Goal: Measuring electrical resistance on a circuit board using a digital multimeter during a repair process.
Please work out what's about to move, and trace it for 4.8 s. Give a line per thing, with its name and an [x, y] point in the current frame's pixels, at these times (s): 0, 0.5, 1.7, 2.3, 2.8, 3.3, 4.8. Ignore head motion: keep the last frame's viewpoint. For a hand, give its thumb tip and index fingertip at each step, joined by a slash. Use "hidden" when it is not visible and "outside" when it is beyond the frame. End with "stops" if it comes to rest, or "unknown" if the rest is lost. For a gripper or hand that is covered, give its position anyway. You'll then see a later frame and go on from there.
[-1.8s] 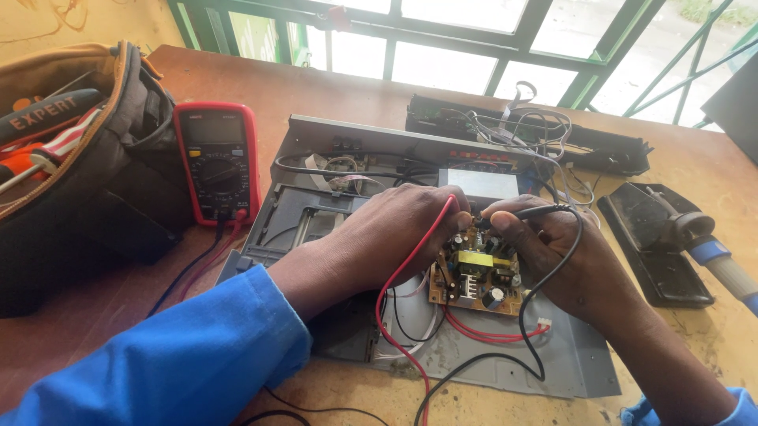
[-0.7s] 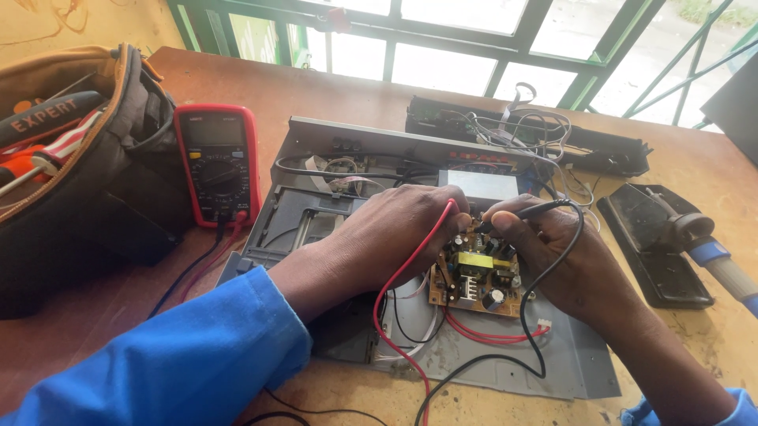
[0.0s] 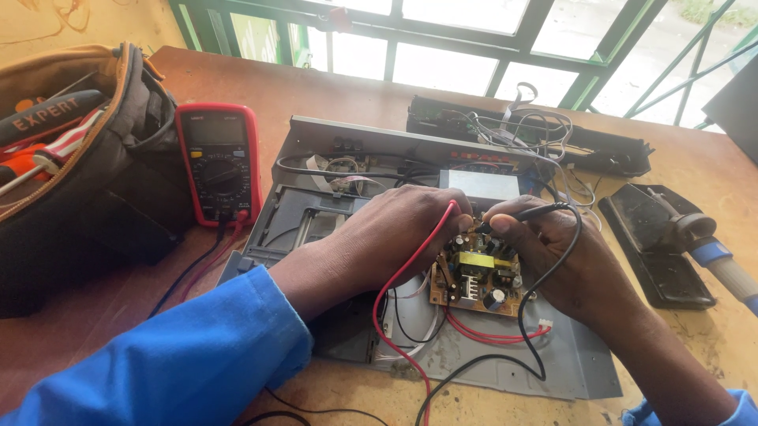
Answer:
red multimeter probe: [456, 207] [456, 204] [456, 204] [457, 206] [448, 198] [445, 192] [452, 201]
black multimeter probe: [521, 215] [521, 214] [521, 214] [542, 204] [546, 202] [559, 197] [534, 214]
left hand: [465, 212]/[450, 235] [466, 218]/[441, 234] [466, 220]/[446, 239] [465, 221]/[455, 237] [457, 198]/[436, 222] [456, 194]/[446, 208] [454, 216]/[434, 234]
right hand: [497, 217]/[487, 229] [498, 212]/[486, 224] [497, 215]/[485, 223] [527, 200]/[525, 212] [531, 199]/[528, 210] [541, 188]/[534, 200] [509, 216]/[509, 224]

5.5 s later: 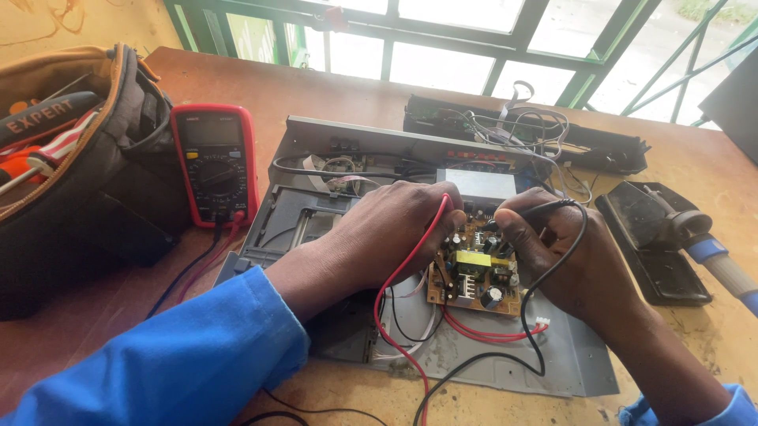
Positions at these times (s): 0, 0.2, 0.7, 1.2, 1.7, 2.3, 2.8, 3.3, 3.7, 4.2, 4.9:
circuit board with green underside: [476, 244] [476, 244] [476, 244] [473, 239] [511, 202] [523, 184] [484, 208] [479, 243] [486, 249] stops
red multimeter probe: [449, 200] [452, 202] [425, 157] [417, 152] [412, 146] [410, 151] [424, 174] [433, 191] [447, 206] [444, 185] [463, 264]
black multimeter probe: [529, 213] [529, 213] [489, 229] [476, 244] [586, 229] [622, 232] [575, 229] [571, 235] [544, 221] [548, 220] [543, 272]
left hand: [456, 216]/[434, 232] [460, 217]/[440, 229] [446, 158]/[439, 173] [436, 152]/[444, 167] [433, 147]/[444, 147] [436, 151]/[456, 169] [439, 172]/[442, 191] [439, 211]/[452, 199] [457, 203]/[439, 216] [475, 197]/[459, 217] [490, 286]/[480, 296]
right hand: [501, 216]/[502, 232] [501, 215]/[500, 230] [451, 284]/[468, 245] [441, 312]/[452, 253] [523, 236]/[523, 192] [589, 218]/[597, 213] [535, 294]/[558, 243] [545, 272]/[559, 272] [537, 214]/[526, 223] [531, 222]/[516, 235] [517, 288]/[519, 290]

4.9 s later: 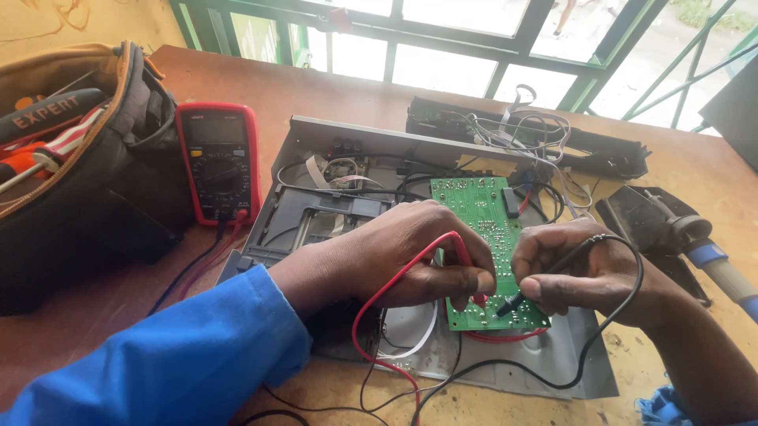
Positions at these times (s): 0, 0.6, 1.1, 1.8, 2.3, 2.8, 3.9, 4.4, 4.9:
red multimeter probe: [468, 266] [468, 265] [468, 263] [468, 265] [470, 266] [468, 244] [446, 201] stops
black multimeter probe: [546, 276] [545, 274] [543, 274] [540, 271] [540, 270] [541, 262] [517, 205] stops
left hand: [495, 289]/[484, 299] [495, 286]/[483, 303] [496, 284]/[482, 299] [497, 287]/[475, 299] [497, 287]/[475, 299] [502, 259]/[486, 282] [460, 210]/[470, 185] stops
right hand: [520, 291]/[522, 293] [522, 287]/[521, 293] [519, 287]/[518, 289] [512, 286]/[510, 286] [512, 281]/[505, 284] [519, 270]/[512, 283] [515, 216]/[502, 190] [513, 217]/[496, 194] [512, 218]/[496, 193]

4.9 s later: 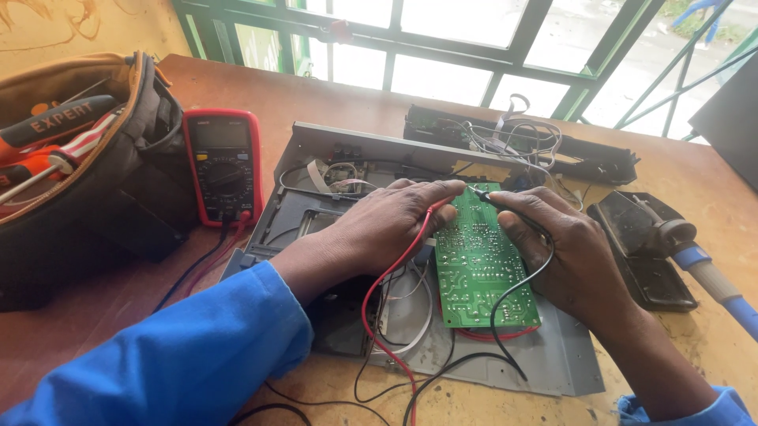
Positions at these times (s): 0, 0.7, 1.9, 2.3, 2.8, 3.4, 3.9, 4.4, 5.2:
red multimeter probe: [441, 204] [437, 191] [428, 183] [428, 185] [427, 186] [423, 179] [418, 174] [420, 177] [428, 181]
black multimeter probe: [507, 207] [499, 212] [495, 213] [492, 215] [492, 214] [491, 215] [491, 213] [482, 217] [514, 198]
left hand: [454, 213]/[463, 185] [449, 197]/[457, 190] [443, 180]/[441, 200] [442, 183]/[438, 206] [443, 183]/[433, 211] [441, 179]/[431, 207] [434, 173]/[426, 197] [433, 177]/[425, 202] [457, 182]/[451, 183]
right hand: [504, 220]/[490, 197] [498, 224]/[483, 200] [492, 229]/[475, 203] [489, 233]/[472, 204] [491, 233]/[472, 205] [493, 231]/[473, 208] [495, 227]/[476, 203] [489, 235]/[466, 203] [517, 211]/[501, 187]

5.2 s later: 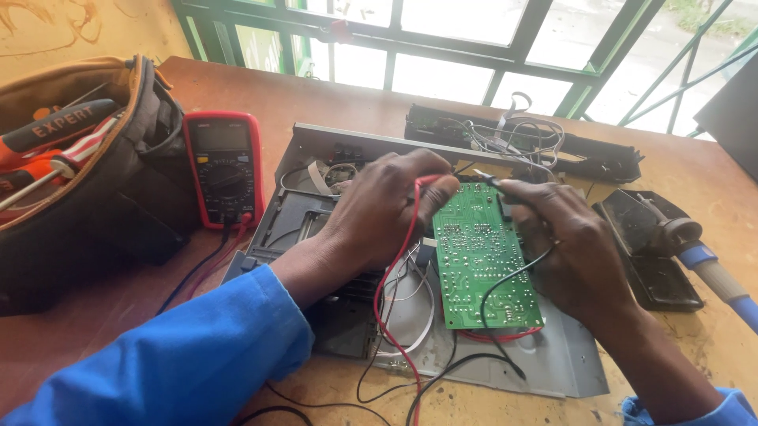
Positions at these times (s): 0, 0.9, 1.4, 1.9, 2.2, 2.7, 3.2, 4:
red multimeter probe: [428, 180] [457, 211] [454, 210] [466, 205] [458, 214] [465, 205] [459, 201] [473, 197]
black multimeter probe: [515, 196] [532, 203] [530, 201] [533, 207] [542, 205] [542, 204] [542, 204] [563, 181]
left hand: [457, 181]/[451, 182] [471, 221]/[487, 194] [471, 219]/[486, 191] [482, 214]/[492, 195] [471, 215]/[467, 210] [473, 209]/[465, 209] [471, 203]/[476, 203] [488, 207]/[486, 203]
right hand: [518, 210]/[502, 186] [527, 209]/[517, 194] [526, 209]/[516, 191] [525, 202]/[515, 187] [534, 204]/[518, 189] [535, 205]/[520, 187] [525, 207]/[516, 191] [569, 164]/[537, 180]

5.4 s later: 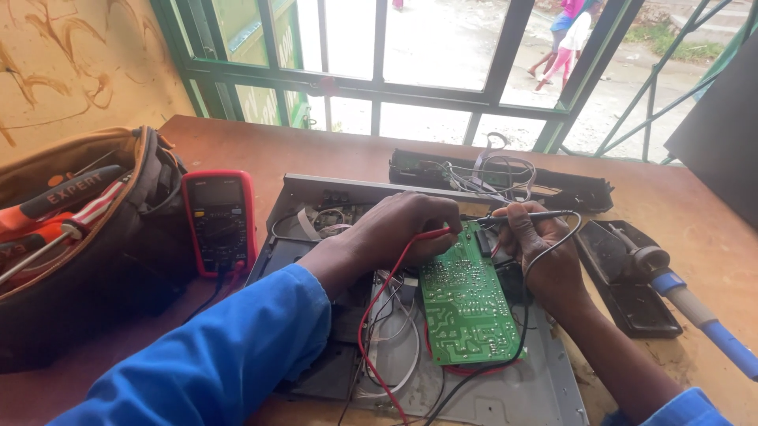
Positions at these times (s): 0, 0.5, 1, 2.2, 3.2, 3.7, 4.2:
black multimeter probe: [526, 217] [524, 219] [524, 219] [524, 218] [526, 229] stops
right hand: [511, 201]/[490, 216] [510, 203]/[491, 218] [509, 204]/[490, 218] [510, 204]/[490, 218] [504, 209]/[495, 222] [503, 221]/[488, 220] [503, 223]/[489, 221]

